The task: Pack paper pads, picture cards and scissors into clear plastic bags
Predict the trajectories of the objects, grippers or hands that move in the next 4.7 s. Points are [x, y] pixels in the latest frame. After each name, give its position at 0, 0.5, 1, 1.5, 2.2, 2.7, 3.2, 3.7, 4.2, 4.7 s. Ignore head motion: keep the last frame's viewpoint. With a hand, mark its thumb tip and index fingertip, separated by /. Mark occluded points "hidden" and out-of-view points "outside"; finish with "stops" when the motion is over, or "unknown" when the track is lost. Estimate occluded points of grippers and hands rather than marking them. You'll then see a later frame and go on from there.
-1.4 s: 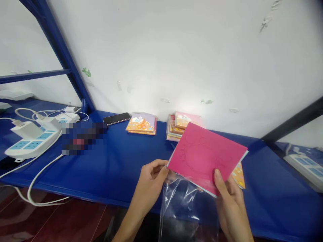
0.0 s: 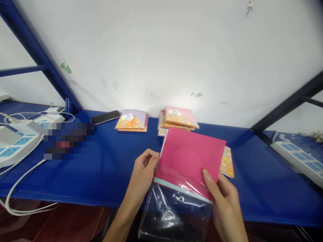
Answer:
pink paper pad: [190, 163] [181, 153] [161, 170] [153, 181] [153, 173] [154, 174] [152, 173] [150, 170] [149, 179] hidden
clear plastic bag: [176, 210] [173, 180] [161, 172] [153, 179] [154, 171] [155, 173] [152, 172] [150, 168] [149, 178] [158, 176]
left hand: [158, 152]/[158, 163] [159, 161]/[161, 153] [144, 164]/[145, 160] [140, 173]/[143, 173] [139, 162]/[143, 164] [137, 165]/[142, 163] [143, 176]/[141, 174] [143, 170]/[141, 163] [142, 169]/[142, 162] unknown
right hand: [204, 173]/[199, 163] [189, 173]/[199, 145] [178, 171]/[181, 153] [177, 177]/[167, 177] [178, 196]/[174, 174] [180, 189]/[172, 174] [210, 166]/[228, 150] [223, 165]/[226, 159] [179, 165]/[181, 147] [178, 156]/[173, 156]

